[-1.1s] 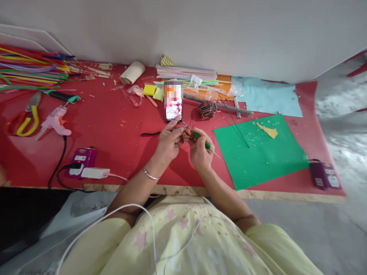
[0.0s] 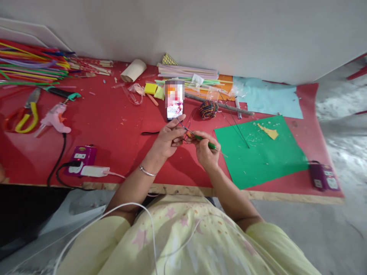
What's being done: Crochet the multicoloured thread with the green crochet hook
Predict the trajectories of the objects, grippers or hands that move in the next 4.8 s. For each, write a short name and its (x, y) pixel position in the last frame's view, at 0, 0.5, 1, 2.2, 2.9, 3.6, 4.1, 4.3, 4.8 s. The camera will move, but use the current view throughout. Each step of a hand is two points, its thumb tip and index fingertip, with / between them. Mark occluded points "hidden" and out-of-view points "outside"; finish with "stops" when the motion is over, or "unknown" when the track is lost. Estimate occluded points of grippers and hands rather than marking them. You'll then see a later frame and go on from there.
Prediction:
green crochet hook: (206, 142) (207, 149) (208, 149) (203, 141) (204, 137) (210, 141) (211, 148) stops
right hand: (201, 140)/(194, 133) (195, 148)/(192, 136) (196, 150)/(193, 140) (200, 135)/(194, 130) (204, 126)/(195, 128) (202, 139)/(195, 135) (198, 150)/(191, 145) stops

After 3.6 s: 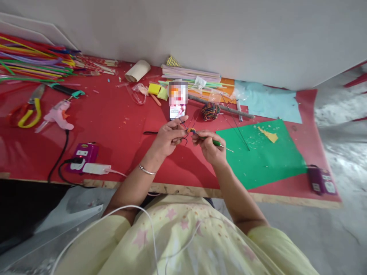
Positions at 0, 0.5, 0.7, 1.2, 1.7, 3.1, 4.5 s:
green crochet hook: (212, 141) (214, 149) (214, 149) (215, 149) (216, 149) (220, 140) (201, 130)
multicoloured thread crochet piece: (190, 131) (189, 136) (191, 137) (191, 137) (191, 136) (191, 138) (186, 131)
left hand: (188, 134)/(188, 119) (185, 129)/(189, 121) (191, 137)/(190, 120) (192, 137)/(191, 121) (191, 136)/(191, 121) (191, 138)/(192, 128) (185, 123)/(180, 122)
right hand: (205, 139)/(197, 135) (201, 150)/(193, 145) (201, 149)/(194, 145) (201, 148)/(195, 143) (202, 148)/(195, 143) (212, 136)/(203, 138) (189, 130)/(190, 132)

